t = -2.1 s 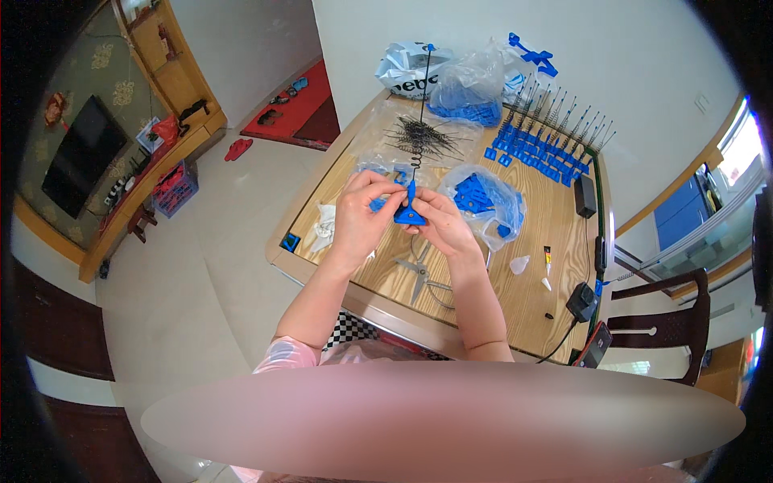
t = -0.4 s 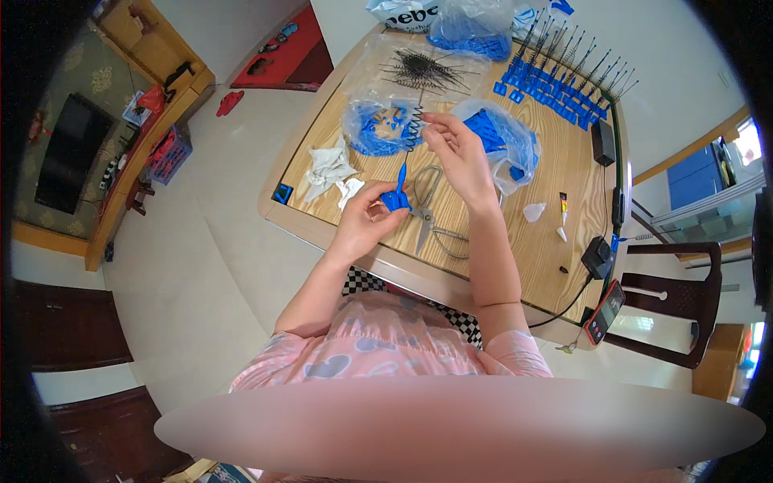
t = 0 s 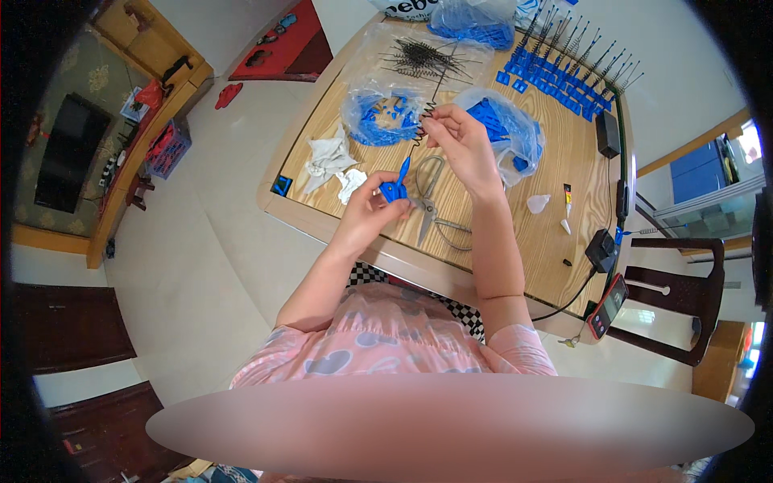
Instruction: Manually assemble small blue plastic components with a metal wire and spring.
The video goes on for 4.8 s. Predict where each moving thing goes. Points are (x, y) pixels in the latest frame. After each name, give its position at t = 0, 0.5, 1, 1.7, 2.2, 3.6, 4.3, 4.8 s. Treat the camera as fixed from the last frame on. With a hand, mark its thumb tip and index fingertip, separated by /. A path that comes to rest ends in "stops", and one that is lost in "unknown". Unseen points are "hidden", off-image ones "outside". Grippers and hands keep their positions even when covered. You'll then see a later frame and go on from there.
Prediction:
coiled wire antenna with blue plastic base: (406, 165) (396, 156) (385, 138) (390, 140) (409, 167) (437, 181) (410, 182) (417, 185)
left hand: (407, 203)/(404, 183) (406, 190)/(389, 155) (399, 174)/(359, 133) (395, 171)/(374, 140) (404, 195)/(419, 184) (434, 200)/(446, 196) (415, 207)/(428, 200) (420, 210)/(431, 204)
right hand: (426, 122)/(425, 120) (418, 127)/(417, 124) (390, 155)/(389, 153) (431, 123)/(432, 127) (421, 125)/(416, 126) (446, 150)/(442, 157) (429, 187)/(424, 186) (431, 194)/(428, 188)

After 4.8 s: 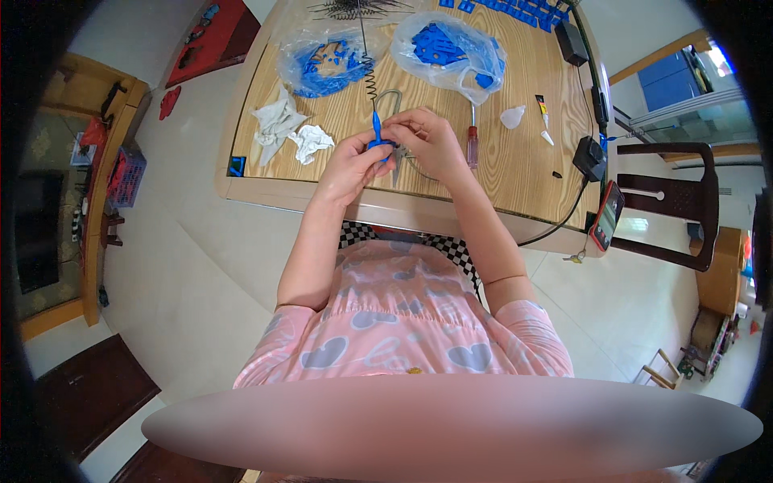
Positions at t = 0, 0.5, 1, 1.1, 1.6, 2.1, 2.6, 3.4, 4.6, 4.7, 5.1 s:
coiled wire antenna with blue plastic base: (377, 123) (378, 121) (376, 120) (379, 120) (384, 124) (396, 132) (405, 135) (397, 125) (393, 125) (391, 126) (361, 142)
left hand: (386, 148)/(397, 140) (391, 147)/(401, 138) (389, 147)/(401, 138) (389, 149)/(401, 139) (395, 145)/(403, 133) (386, 143)/(387, 123) (402, 164)/(390, 131) (396, 150)/(397, 133) (409, 159)/(389, 144) (411, 160)/(388, 148) (374, 169)/(371, 155)
right hand: (394, 129)/(390, 124) (401, 136)/(399, 127) (406, 140)/(402, 127) (407, 139)/(404, 129) (415, 134)/(416, 132) (422, 123)/(421, 109) (433, 110)/(426, 98) (402, 139)/(398, 137) (398, 139)/(393, 139) (397, 140)/(393, 140) (423, 133)/(423, 130)

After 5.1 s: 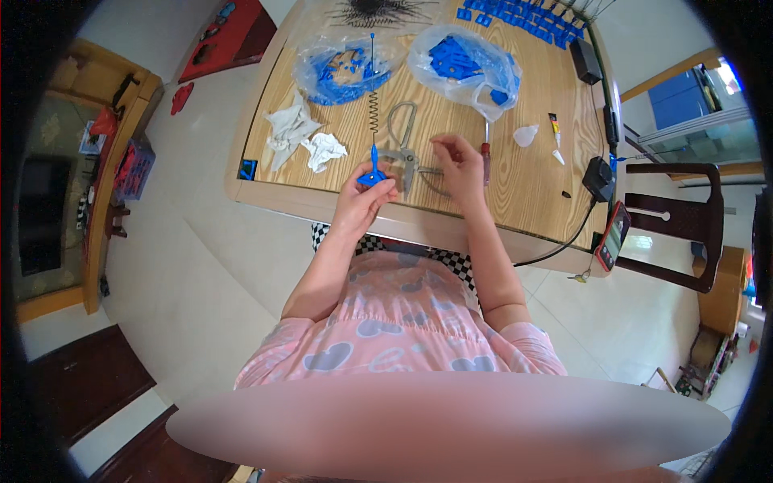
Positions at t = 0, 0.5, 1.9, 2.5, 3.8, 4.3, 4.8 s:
coiled wire antenna with blue plastic base: (374, 153) (371, 156) (381, 157) (348, 152) (384, 163) (369, 156) (365, 163)
left hand: (387, 181)/(384, 166) (383, 183)/(381, 171) (395, 185)/(389, 174) (369, 180)/(360, 169) (366, 183)/(390, 181) (367, 178)/(377, 171) (371, 185)/(369, 178)
right hand: (437, 147)/(436, 144) (433, 153)/(433, 149) (431, 156)/(430, 151) (422, 155)/(422, 149) (393, 147)/(383, 148) (420, 138)/(416, 137) (409, 163)/(424, 150)

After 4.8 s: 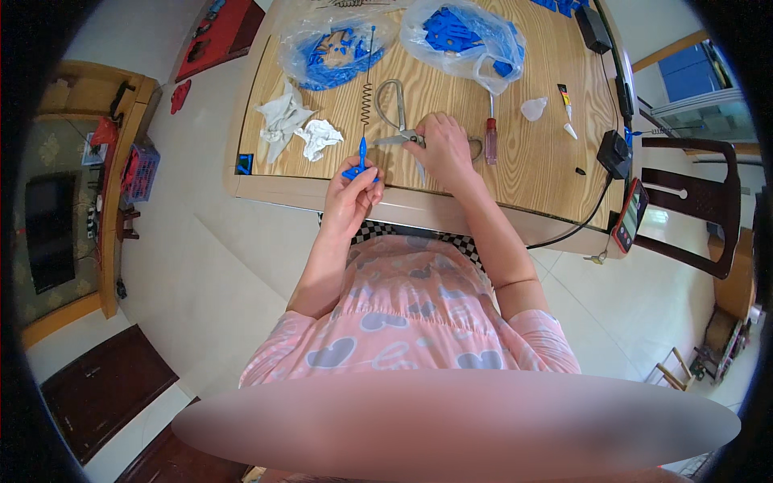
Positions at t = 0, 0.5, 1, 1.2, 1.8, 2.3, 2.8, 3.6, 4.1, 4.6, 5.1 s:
metal scissors: (413, 136) (423, 114) (428, 118) (419, 126) (382, 146) (379, 148) (382, 147) (384, 148) (382, 151) (383, 150) hidden
left hand: (370, 171)/(368, 164) (365, 172)/(365, 164) (361, 171)/(364, 160) (366, 171)/(370, 162) (382, 174)/(376, 166) stops
right hand: (410, 144)/(425, 130) (414, 124)/(433, 120) (415, 128)/(433, 118) (414, 138)/(428, 122) (395, 156)/(394, 144) (395, 159)/(389, 144) (394, 158)/(394, 143) stops

